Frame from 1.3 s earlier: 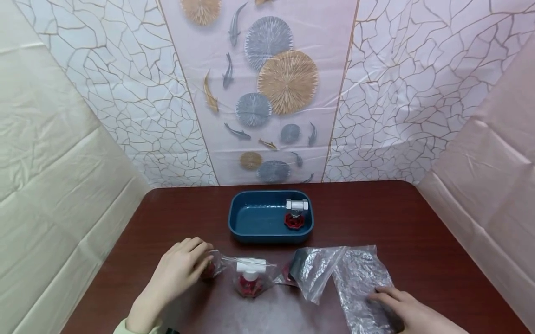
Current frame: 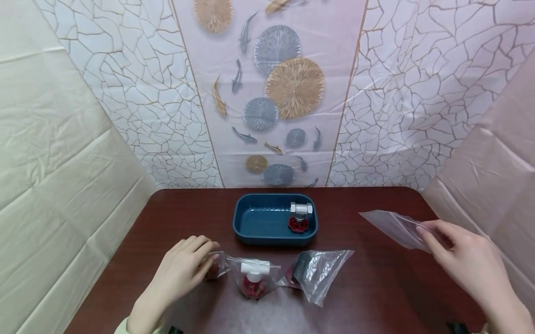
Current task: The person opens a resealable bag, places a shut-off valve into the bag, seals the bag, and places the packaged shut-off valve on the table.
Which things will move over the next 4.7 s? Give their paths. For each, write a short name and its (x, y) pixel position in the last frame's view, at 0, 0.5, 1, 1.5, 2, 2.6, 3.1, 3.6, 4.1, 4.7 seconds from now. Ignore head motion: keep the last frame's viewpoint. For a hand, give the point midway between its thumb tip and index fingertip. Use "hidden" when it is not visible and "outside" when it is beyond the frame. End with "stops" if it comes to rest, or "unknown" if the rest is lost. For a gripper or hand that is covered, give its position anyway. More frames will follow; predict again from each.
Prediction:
clear resealable plastic bag: (398, 229) (339, 212) (292, 243) (284, 246) (296, 239) (291, 241) (292, 247) (290, 244) (281, 240) (263, 242)
left hand: (225, 250) (256, 245) (301, 256) (294, 258) (299, 276) (302, 270) (291, 242) (275, 236) (268, 235) (249, 230)
right hand: (423, 228) (360, 210) (300, 238) (294, 242) (321, 209) (314, 215) (304, 220) (296, 220) (295, 212) (304, 203)

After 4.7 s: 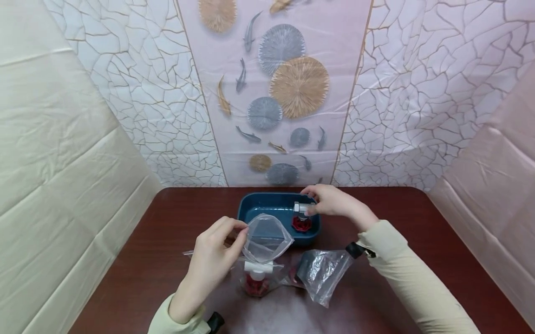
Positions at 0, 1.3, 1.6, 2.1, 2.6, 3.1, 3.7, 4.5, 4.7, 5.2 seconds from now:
clear resealable plastic bag: (266, 241) (266, 251) (267, 251) (272, 247) (273, 249) (277, 244) (278, 244) (274, 246) (274, 242) (278, 237)
silver shut-off valve with red handwheel: (303, 216) (297, 208) (298, 194) (299, 208) (288, 238) (285, 241) (284, 241) (280, 250) (285, 243) (291, 243)
left hand: (253, 229) (256, 236) (258, 237) (263, 232) (266, 228) (278, 224) (281, 224) (277, 216) (275, 208) (282, 204)
right hand: (308, 203) (299, 203) (301, 190) (300, 205) (289, 233) (286, 232) (285, 233) (282, 238) (285, 233) (290, 231)

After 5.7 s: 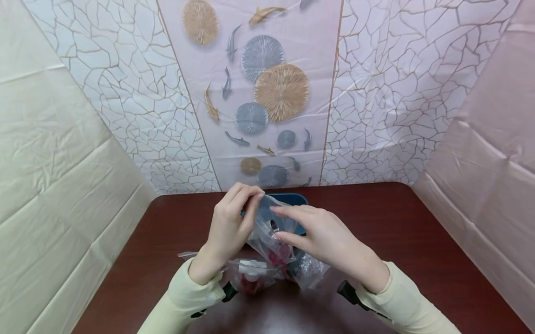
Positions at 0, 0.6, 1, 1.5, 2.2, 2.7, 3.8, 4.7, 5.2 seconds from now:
clear resealable plastic bag: (270, 232) (271, 228) (279, 247) (282, 267) (288, 273) (291, 276) (302, 279) stops
silver shut-off valve with red handwheel: (277, 243) (269, 238) (282, 262) (288, 279) (281, 284) (284, 286) (295, 292) stops
left hand: (268, 195) (259, 193) (260, 214) (265, 238) (283, 243) (294, 246) (316, 264) (288, 259) (292, 258)
right hand: (279, 223) (299, 220) (306, 230) (307, 252) (319, 266) (330, 274) (341, 280) (331, 265) (341, 274)

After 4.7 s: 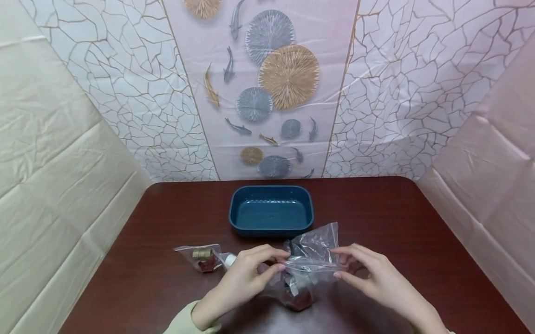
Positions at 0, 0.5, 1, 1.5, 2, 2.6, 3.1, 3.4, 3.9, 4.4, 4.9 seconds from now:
left hand: (293, 260) (297, 259) (300, 266) (300, 274) (298, 282) (297, 271) (298, 265) (298, 262) (297, 264) (299, 259) (315, 263)
right hand: (338, 266) (348, 276) (348, 276) (346, 277) (346, 279) (348, 279) (347, 278) (350, 279) (352, 280) (350, 279) (330, 272)

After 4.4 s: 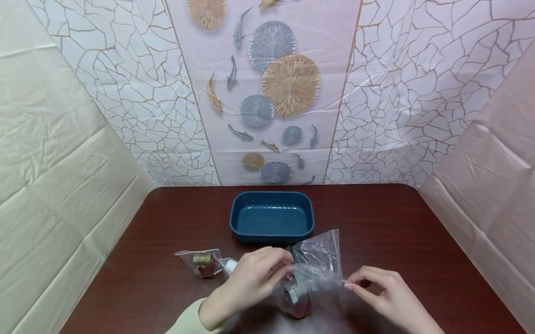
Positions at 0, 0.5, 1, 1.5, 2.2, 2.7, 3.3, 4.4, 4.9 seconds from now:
left hand: (299, 265) (315, 269) (319, 273) (314, 274) (310, 274) (309, 276) (309, 274) (306, 271) (305, 274)
right hand: (350, 286) (329, 278) (321, 279) (322, 276) (319, 278) (318, 278) (318, 278) (310, 273) (306, 275)

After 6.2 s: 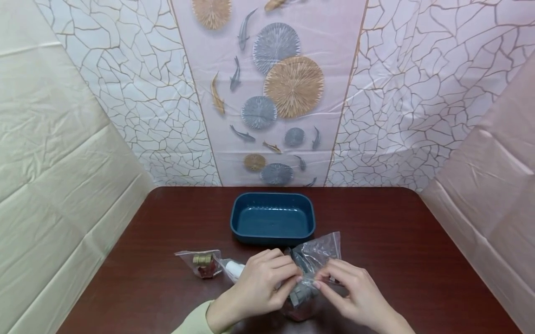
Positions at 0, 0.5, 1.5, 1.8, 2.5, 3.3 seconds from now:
right hand: (319, 282) (327, 284) (344, 292) (345, 293) (349, 296) (358, 296)

